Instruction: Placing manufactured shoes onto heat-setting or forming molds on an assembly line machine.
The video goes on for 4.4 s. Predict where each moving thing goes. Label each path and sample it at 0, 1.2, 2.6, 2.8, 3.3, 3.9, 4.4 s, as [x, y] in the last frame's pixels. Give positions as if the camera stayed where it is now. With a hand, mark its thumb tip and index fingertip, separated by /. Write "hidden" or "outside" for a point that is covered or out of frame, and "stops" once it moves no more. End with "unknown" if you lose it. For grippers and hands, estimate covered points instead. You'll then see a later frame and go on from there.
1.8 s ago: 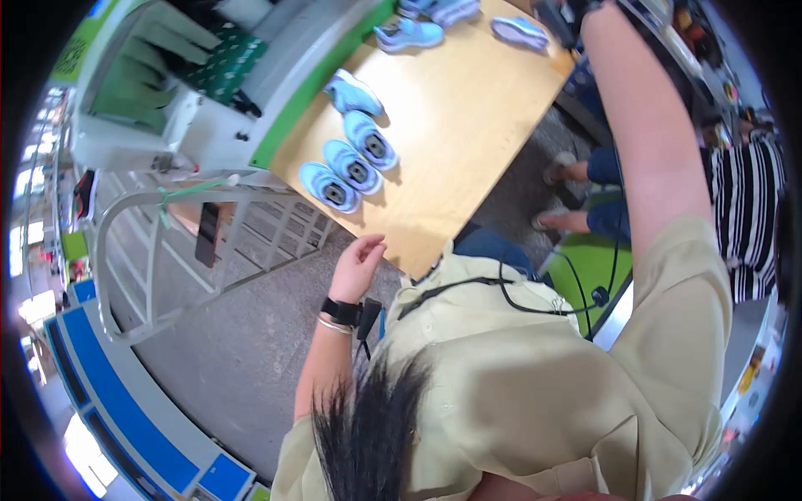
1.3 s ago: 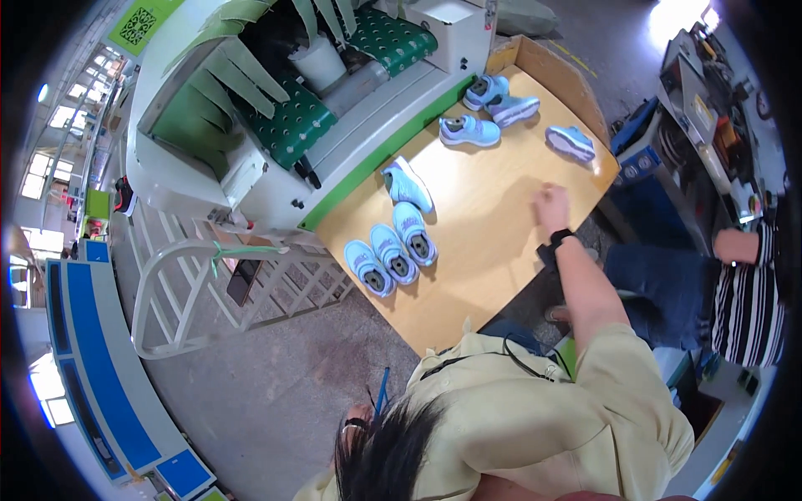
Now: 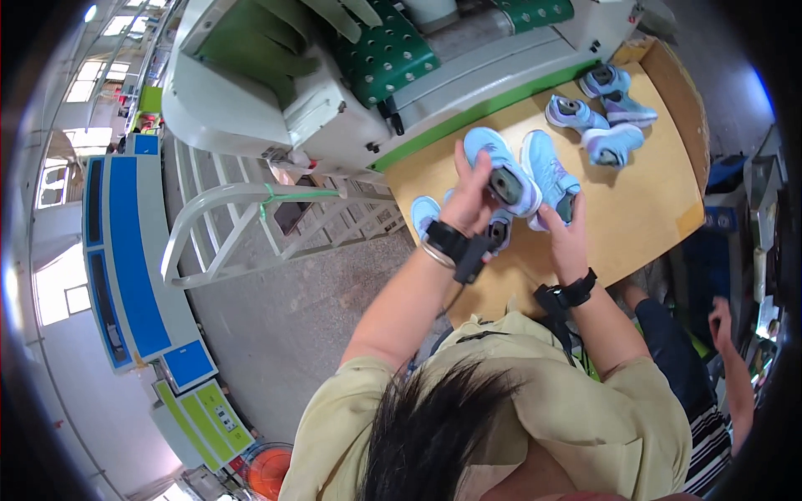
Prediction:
light blue sneaker: [425, 215] [425, 215] [425, 215] [425, 215] [425, 215] [425, 215] [438, 235]
light blue sneaker: [497, 230] [497, 230] [497, 230] [497, 230] [499, 197] [384, 9] [375, 5]
light blue sneaker: [500, 169] [361, 7] hidden hidden hidden hidden hidden
light blue sneaker: [575, 115] [575, 115] [429, 169] [404, 193] [453, 165] stops
light blue sneaker: [612, 144] [604, 210] [529, 217] [529, 216] [532, 212] outside outside
left hand: [478, 149]/[475, 138] [481, 229]/[475, 209] [437, 184]/[417, 151] [420, 215]/[391, 184] [512, 215]/[498, 177] [415, 38]/[374, 14] [437, 209]/[431, 187]
right hand: [540, 209]/[560, 181] [599, 213]/[614, 201] [528, 238]/[536, 206] [520, 248]/[528, 214] [529, 239]/[546, 206] outside [662, 186]/[682, 172]

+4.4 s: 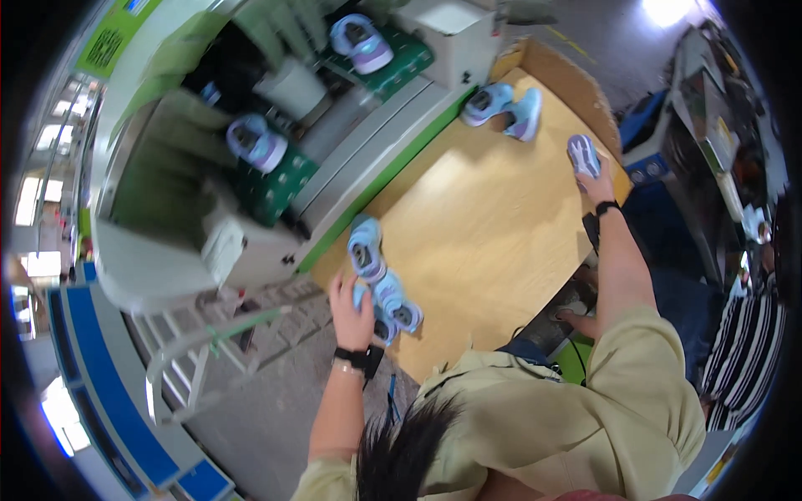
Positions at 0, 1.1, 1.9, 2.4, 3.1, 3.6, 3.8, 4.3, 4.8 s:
light blue sneaker: [366, 247] [366, 247] [366, 247] [366, 247] [363, 237] [391, 249] [383, 257] [389, 243] [389, 243]
light blue sneaker: [486, 104] [486, 104] [486, 104] [486, 104] [486, 104] [486, 104] [479, 104] [440, 195] [461, 184]
light blue sneaker: [524, 114] [535, 111] [445, 243] [350, 47] [308, 63] stops
light blue sneaker: [583, 158] [415, 248] [323, 218] [216, 175] [216, 175] [216, 175] [216, 175] [216, 175] hidden
light blue sneaker: hidden hidden [484, 227] [484, 227] [490, 219] [407, 227] [407, 227] [413, 206] [416, 225]
left hand: [369, 289]/[357, 270] [439, 270]/[416, 244] [365, 225]/[318, 201] [305, 186]/[259, 173] [376, 241]/[349, 229] [419, 261]/[380, 245] [418, 274]/[385, 249] [439, 236]/[412, 210] [415, 227]/[396, 208]
right hand: [583, 176]/[599, 153] [513, 127]/[538, 103] [462, 266]/[463, 229] [377, 68]/[378, 27] [503, 233]/[518, 215] [439, 224]/[437, 199] [475, 116]/[498, 96] [468, 215]/[463, 190] [464, 199]/[484, 162]

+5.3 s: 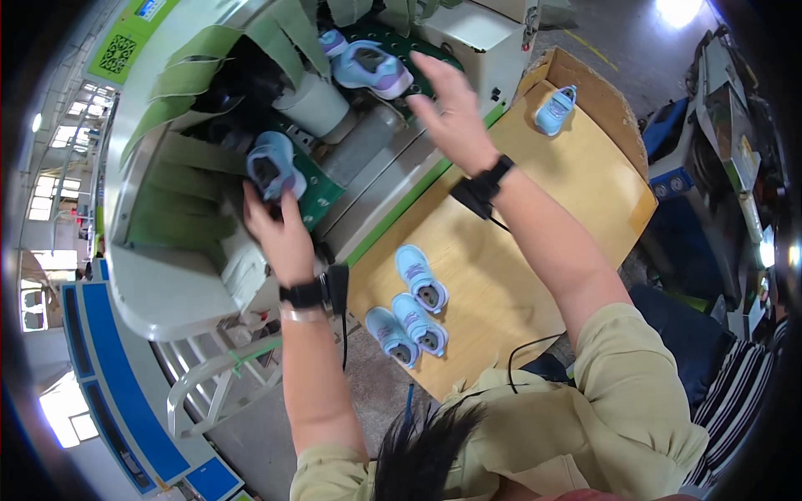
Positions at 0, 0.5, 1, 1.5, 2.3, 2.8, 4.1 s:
light blue sneaker: [421, 277] [419, 273] [412, 270] [282, 221] [262, 178] [262, 178] hidden
light blue sneaker: [273, 165] [246, 181] [246, 181] [246, 181] [246, 181] hidden hidden
light blue sneaker: [555, 110] [559, 117] [486, 233] [467, 278] [362, 66] [362, 66] hidden
left hand: [289, 199]/[248, 188] [449, 302]/[410, 271] [435, 282]/[404, 273] [322, 219]/[277, 222] [434, 316]/[398, 287] [439, 328]/[413, 303] [414, 335]/[386, 315]
right hand: [421, 99]/[421, 61] [575, 109]/[561, 89] [493, 252]/[506, 226] [477, 297]/[479, 261] [432, 191]/[434, 149] [547, 192]/[557, 164] [435, 335]/[425, 301]

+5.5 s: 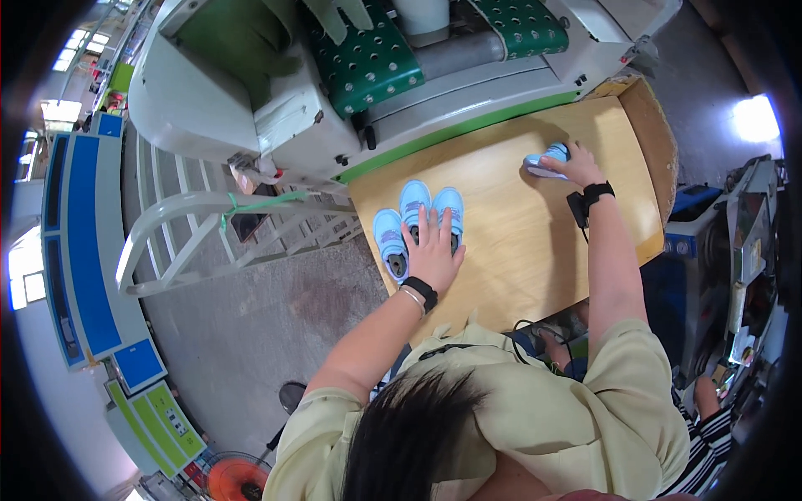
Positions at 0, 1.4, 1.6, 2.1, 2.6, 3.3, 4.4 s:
light blue sneaker: [549, 160] [477, 223] [477, 223] [477, 223] [477, 223] [477, 223] [488, 208]
light blue sneaker: hidden hidden hidden hidden [591, 226] [591, 226] [551, 143]
left hand: [460, 249]/[444, 211] [406, 249]/[401, 195] [406, 245]/[400, 192] [408, 247]/[401, 192] [419, 251]/[412, 198] [422, 258]/[414, 203] [490, 242]/[483, 206]
right hand: [540, 166]/[563, 145] [476, 318]/[508, 274] unknown

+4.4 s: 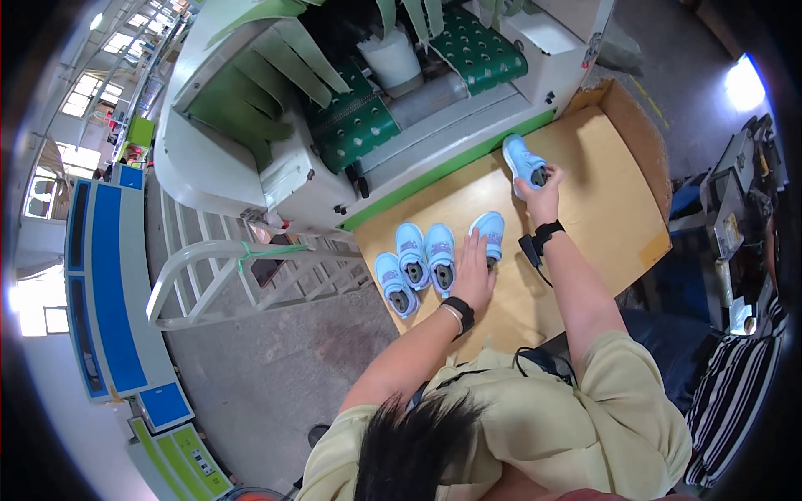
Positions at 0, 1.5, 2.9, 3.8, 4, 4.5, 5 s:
light blue sneaker: [441, 258] [442, 248] [313, 111] stops
light blue sneaker: [486, 235] [325, 96] hidden hidden hidden hidden hidden
light blue sneaker: [525, 163] [439, 23] [439, 23] hidden hidden hidden hidden
light blue sneaker: hidden [564, 150] [491, 73] [436, 41] stops
light blue sneaker: hidden hidden hidden hidden [616, 228] [616, 228] [512, 197]
left hand: [491, 268]/[480, 235] [457, 278]/[441, 244] [421, 200]/[387, 168] [434, 273]/[415, 239] [437, 273]/[420, 237] [433, 280]/[408, 238] [451, 266]/[435, 233]
right hand: [517, 179]/[544, 164] [551, 177]/[561, 150] [505, 101]/[525, 66] unknown

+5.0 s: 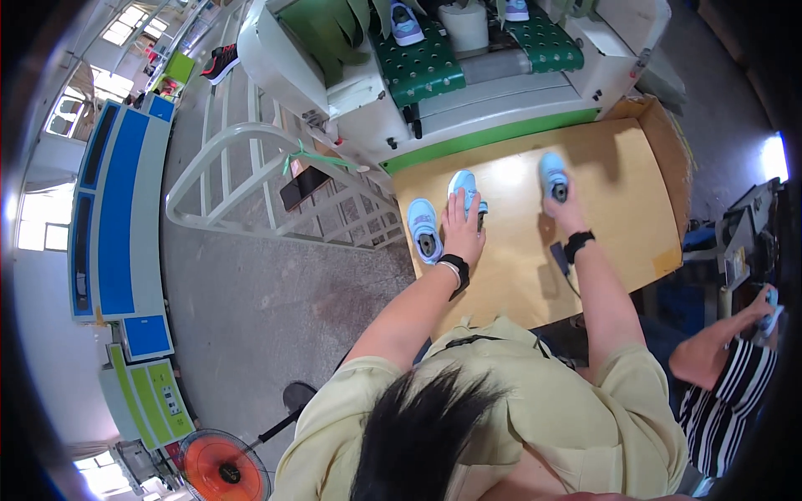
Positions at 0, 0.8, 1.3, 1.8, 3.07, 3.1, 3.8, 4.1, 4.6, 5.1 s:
light blue sneaker: [424, 230] [424, 230] [426, 220] [430, 223] [460, 88] [453, 69] [436, 29] stops
light blue sneaker: [465, 195] [415, 40] [415, 40] [415, 40] [415, 40] [415, 40] hidden hidden hidden hidden
light blue sneaker: [554, 179] [530, 19] [530, 19] [530, 19] [530, 19] [530, 19] hidden hidden hidden hidden
light blue sneaker: hidden hidden hidden [625, 147] [604, 91] [598, 72] [538, 16] stops
left hand: [484, 231]/[477, 194] [445, 83]/[411, 56] [445, 246]/[432, 217] [445, 243]/[430, 216] [468, 138]/[436, 100] [464, 117]/[430, 80] [464, 269]/[449, 234] [461, 266]/[445, 232] stops
right hand: [551, 198]/[569, 172] [538, 82]/[562, 54] [518, 306]/[521, 254] unknown

